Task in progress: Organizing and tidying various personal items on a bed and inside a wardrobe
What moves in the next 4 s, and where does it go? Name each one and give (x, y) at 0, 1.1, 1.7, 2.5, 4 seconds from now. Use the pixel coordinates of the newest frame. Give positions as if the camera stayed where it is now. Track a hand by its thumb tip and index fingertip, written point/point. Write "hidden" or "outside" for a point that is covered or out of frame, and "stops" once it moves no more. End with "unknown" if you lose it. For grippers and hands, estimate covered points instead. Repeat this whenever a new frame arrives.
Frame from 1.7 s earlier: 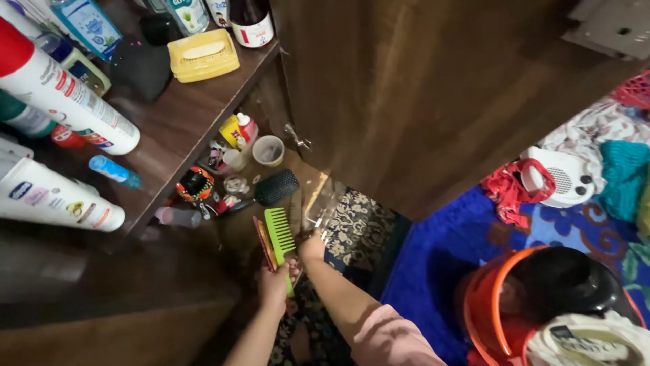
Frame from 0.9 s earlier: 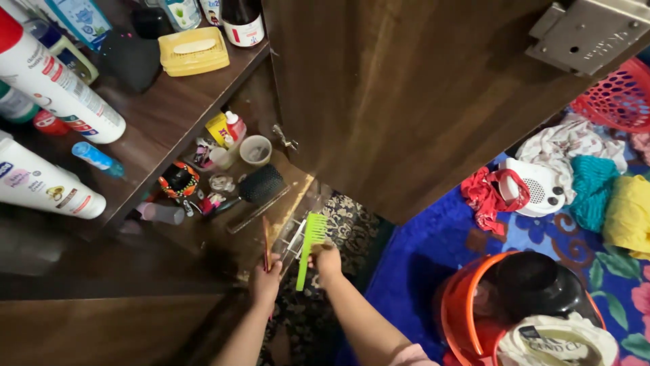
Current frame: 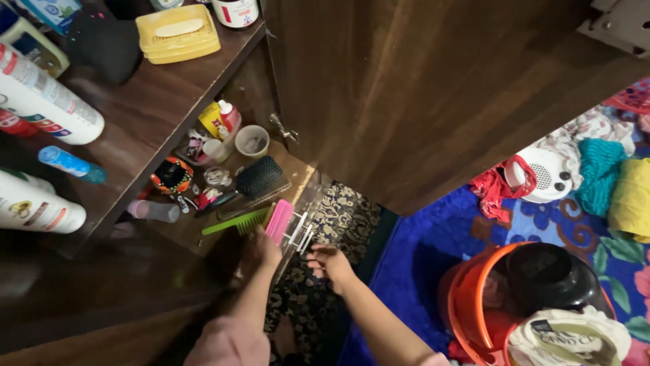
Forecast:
pink and brown combs: (276, 228) (250, 240) hidden hidden hidden
wooden wardrobe door with mirror: (416, 86) (466, 96) (297, 84) (227, 114) hidden
left hand: (270, 241)/(260, 229) (344, 284)/(324, 255) (366, 319)/(392, 270) (177, 168)/(143, 135) outside
right hand: (314, 253)/(312, 249) (437, 248)/(445, 224) (357, 285)/(346, 234) (271, 271)/(258, 203) outside

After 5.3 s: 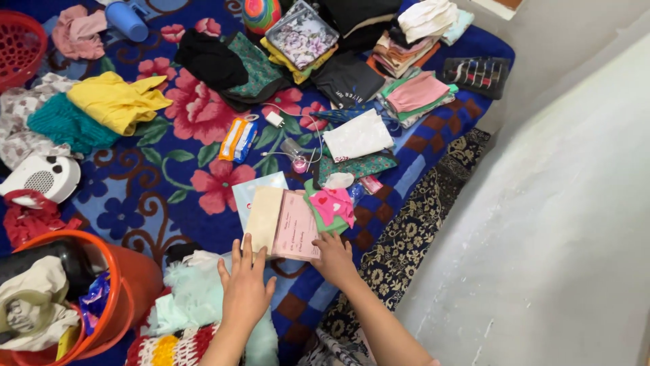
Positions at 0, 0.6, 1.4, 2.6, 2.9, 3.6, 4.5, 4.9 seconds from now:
light green cloth: (323, 213) (323, 213) (316, 200) (239, 209) (215, 231) (259, 213) (342, 142) (342, 137)
left hand: (273, 279)/(264, 249) (265, 285)/(255, 255) (253, 293)/(239, 267) (201, 240)/(176, 249) (168, 269)/(148, 264) (217, 244)/(196, 246) (298, 163)/(296, 166) (289, 147)/(293, 147)
right hand: (313, 261)/(313, 243) (339, 247)/(336, 243) (319, 198)/(320, 184) (273, 161)/(266, 148) (252, 178)/(249, 170) (291, 179)/(288, 167) (385, 100)/(383, 104) (387, 92)/(402, 104)

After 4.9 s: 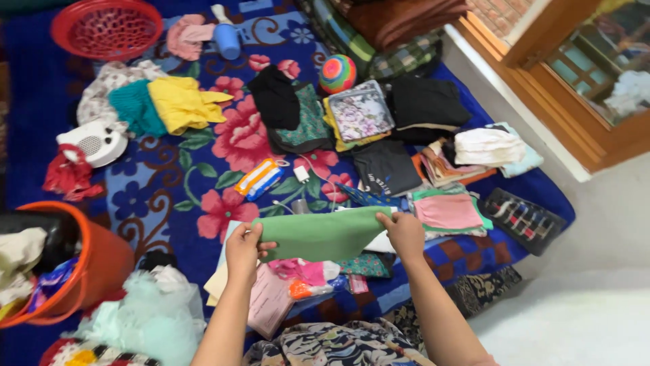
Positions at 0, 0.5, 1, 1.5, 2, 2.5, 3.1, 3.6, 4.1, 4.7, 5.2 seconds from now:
light green cloth: (320, 234) (406, 199) (448, 212) (454, 208) (470, 204) (486, 205) (520, 111) (462, 99) (401, 146) (390, 149) (377, 158)
cream white cloth: (490, 146) (490, 146) (490, 146) (490, 146) (490, 146) (490, 146) (485, 146) (481, 146) (484, 151) (525, 123) (526, 146)
left hand: (258, 227)/(263, 228) (350, 195)/(340, 197) (396, 207)/(383, 204) (405, 219)/(398, 214) (425, 217)/(426, 206) (440, 205)/(444, 193) (476, 130)/(478, 118) (448, 97)/(449, 86) (393, 155)/(385, 146) (383, 157)/(375, 147) (365, 162)/(356, 151)
right hand: (377, 215)/(389, 232) (465, 178)/(464, 188) (497, 200)/(505, 196) (511, 221)/(511, 209) (528, 223)/(517, 209) (538, 212)/(527, 202) (571, 118)/(567, 107) (514, 126)/(510, 121) (463, 160)/(461, 142) (537, 124)/(546, 127) (536, 137)/(544, 133)

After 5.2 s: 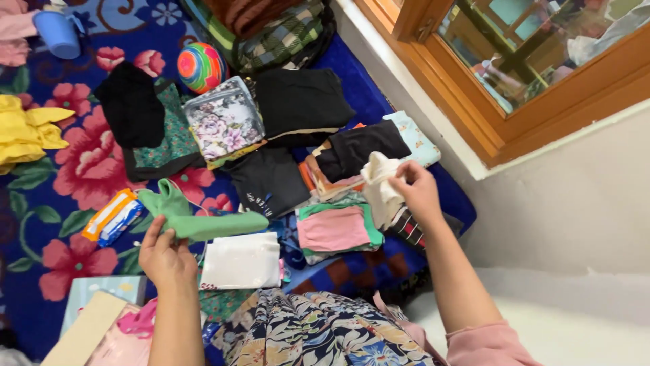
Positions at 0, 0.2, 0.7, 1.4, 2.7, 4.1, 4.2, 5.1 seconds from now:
light green cloth: (198, 219) (173, 241) (192, 217) (334, 210) (361, 159) (367, 143) stops
cream white cloth: (382, 188) (343, 200) (339, 218) stops
teal floral fabric cover with black trim: (223, 303) (223, 303) (223, 303) (223, 303) (223, 303) (223, 303) (209, 279) (164, 273)
left hand: (175, 231)/(162, 217) (152, 247)/(138, 233) (172, 218)/(161, 203) (284, 214)/(281, 199) (335, 206)/(327, 190) (161, 365)/(148, 361) outside (146, 316)/(156, 299)
right hand: (388, 181)/(397, 176) (377, 185)/(387, 175) (382, 216)/(386, 209) (384, 216)/(380, 208) (391, 161)/(393, 139) (228, 298)/(222, 299) (236, 304)/(232, 303) (192, 262)/(191, 248)

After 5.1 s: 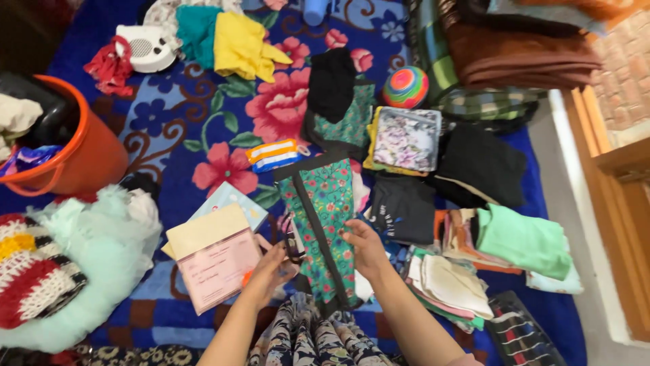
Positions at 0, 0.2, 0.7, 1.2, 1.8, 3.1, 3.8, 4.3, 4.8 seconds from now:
teal floral fabric cover with black trim: (323, 229) (334, 239) (369, 220) (381, 260) (367, 263) (459, 224) (483, 173) (487, 169) (493, 168)
left hand: (284, 250)/(289, 241) (327, 253)/(318, 234) (321, 233)/(312, 205) (410, 279)/(393, 218) (358, 257)/(389, 227) (411, 210)/(405, 181) (443, 182)/(441, 165) (373, 153)/(375, 141) (344, 148)/(328, 150)
right hand: (342, 235)/(347, 224) (351, 248)/(355, 232) (415, 239)/(416, 222) (386, 243)/(387, 219) (417, 244)/(455, 203) (515, 245)/(526, 226) (514, 187)/(535, 169) (462, 169)/(477, 152) (466, 168)/(481, 151)

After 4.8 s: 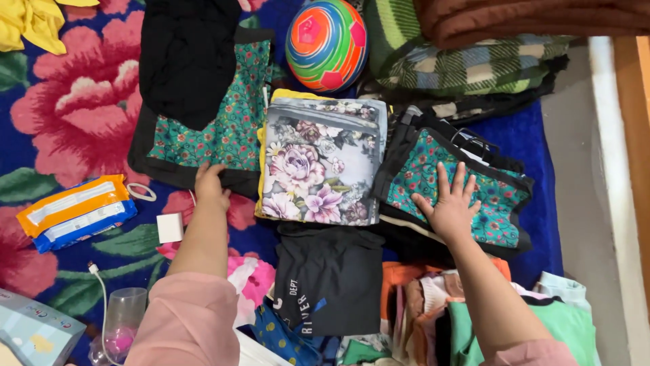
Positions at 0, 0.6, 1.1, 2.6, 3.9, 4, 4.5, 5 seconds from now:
teal floral fabric cover with black trim: (457, 188) (460, 188) (444, 204) stops
teal floral fabric cover with black trim: (213, 117) (75, 172) outside outside outside outside outside outside
left hand: (225, 161)/(206, 161) (54, 179)/(39, 143) outside outside outside outside outside outside
right hand: (413, 196)/(439, 165) (422, 199)/(444, 166) outside/(256, 356) outside outside outside outside outside

